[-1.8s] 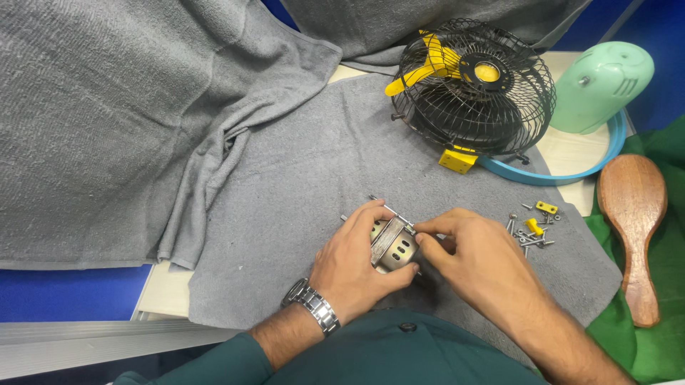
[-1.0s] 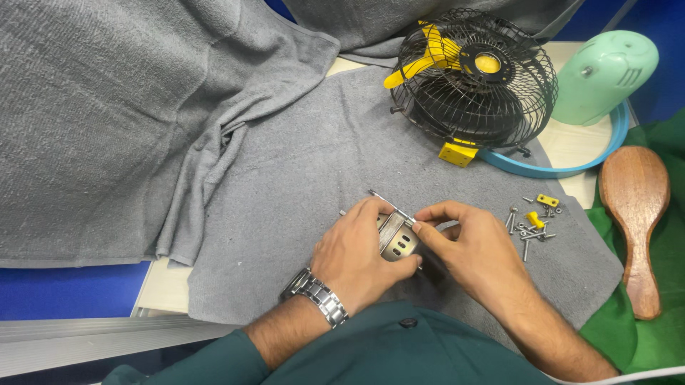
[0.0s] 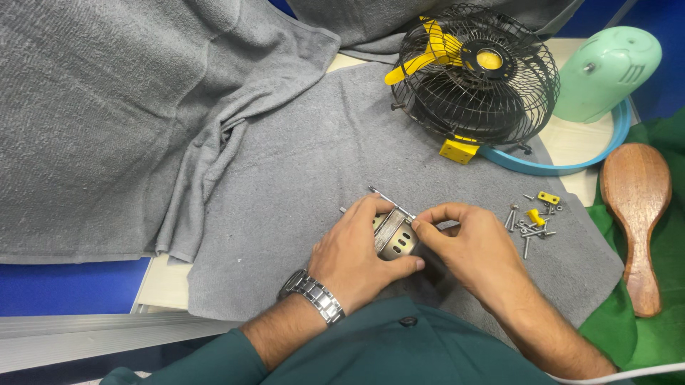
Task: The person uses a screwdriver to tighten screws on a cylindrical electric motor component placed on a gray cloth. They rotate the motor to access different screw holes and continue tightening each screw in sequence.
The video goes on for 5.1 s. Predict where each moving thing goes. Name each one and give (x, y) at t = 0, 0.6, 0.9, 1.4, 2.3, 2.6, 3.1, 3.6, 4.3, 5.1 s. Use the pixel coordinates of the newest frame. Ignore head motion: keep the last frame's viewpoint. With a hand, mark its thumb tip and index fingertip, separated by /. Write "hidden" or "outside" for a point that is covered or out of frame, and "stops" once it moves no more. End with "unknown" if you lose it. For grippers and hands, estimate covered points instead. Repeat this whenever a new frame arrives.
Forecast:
left hand: (419, 266)/(387, 210) (417, 264)/(387, 214) (418, 262)/(389, 215) (417, 261)/(388, 215) (414, 258)/(385, 212) (413, 257)/(384, 211) (408, 256)/(385, 212) (403, 256)/(376, 211) (408, 254)/(377, 207) (408, 256)/(380, 208)
right hand: (417, 223)/(423, 226) (419, 229)/(426, 223) (416, 231)/(425, 229) (425, 227)/(424, 218) (426, 232)/(421, 222) (430, 231)/(422, 219) (423, 221)/(416, 207) (421, 204)/(423, 198) (415, 222)/(415, 211) (412, 221)/(412, 214)

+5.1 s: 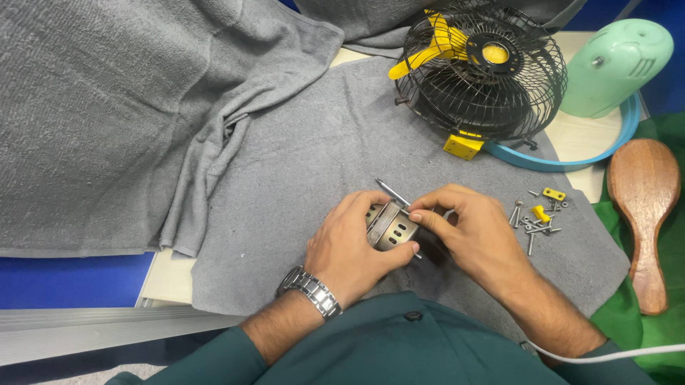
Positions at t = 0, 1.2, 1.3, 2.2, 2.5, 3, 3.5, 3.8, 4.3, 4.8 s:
cylindrical metal electric motor: (389, 227) (389, 225) (389, 226) (390, 227) (389, 227) (390, 225) (389, 225) (387, 227) (397, 249) (385, 231)
black-handled screwdriver: (422, 215) (422, 214) (422, 214) (422, 215) (422, 215) (422, 214) (422, 214) (424, 215) (430, 222) (436, 225)
left hand: (411, 250)/(383, 202) (410, 248)/(382, 200) (410, 248)/(382, 200) (411, 250)/(383, 202) (412, 250)/(382, 202) (411, 246)/(383, 202) (412, 247)/(384, 201) (404, 247)/(383, 203) (392, 244)/(400, 203) (372, 211)/(383, 194)
right hand: (415, 215)/(415, 209) (423, 221)/(414, 207) (424, 220)/(415, 208) (417, 216)/(416, 208) (414, 214)/(415, 209) (423, 220)/(414, 207) (423, 222)/(416, 209) (433, 215)/(430, 202) (418, 208)/(406, 214) (416, 200)/(405, 216)

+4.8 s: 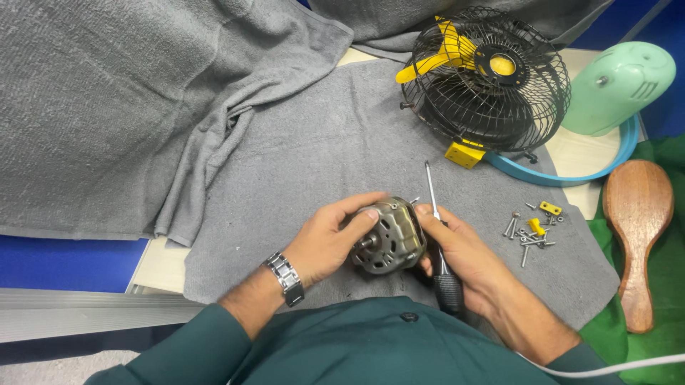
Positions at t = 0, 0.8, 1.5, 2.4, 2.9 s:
cylindrical metal electric motor: (387, 235) (368, 232) (365, 233) (366, 238) (364, 241)
black-handled screwdriver: (439, 233) (465, 202) (407, 189) (415, 198) (425, 211)
thin silver screw: (414, 201) (441, 202) (372, 195) (376, 208) (380, 212)
left hand: (376, 215)/(388, 199) (380, 259)/(353, 194) (341, 206)/(341, 205) (349, 208)/(347, 209) (351, 208)/(349, 212)
right hand: (421, 207)/(408, 222) (447, 206)/(451, 198) (381, 198)/(376, 196) (383, 202)/(382, 208) (394, 210)/(393, 214)

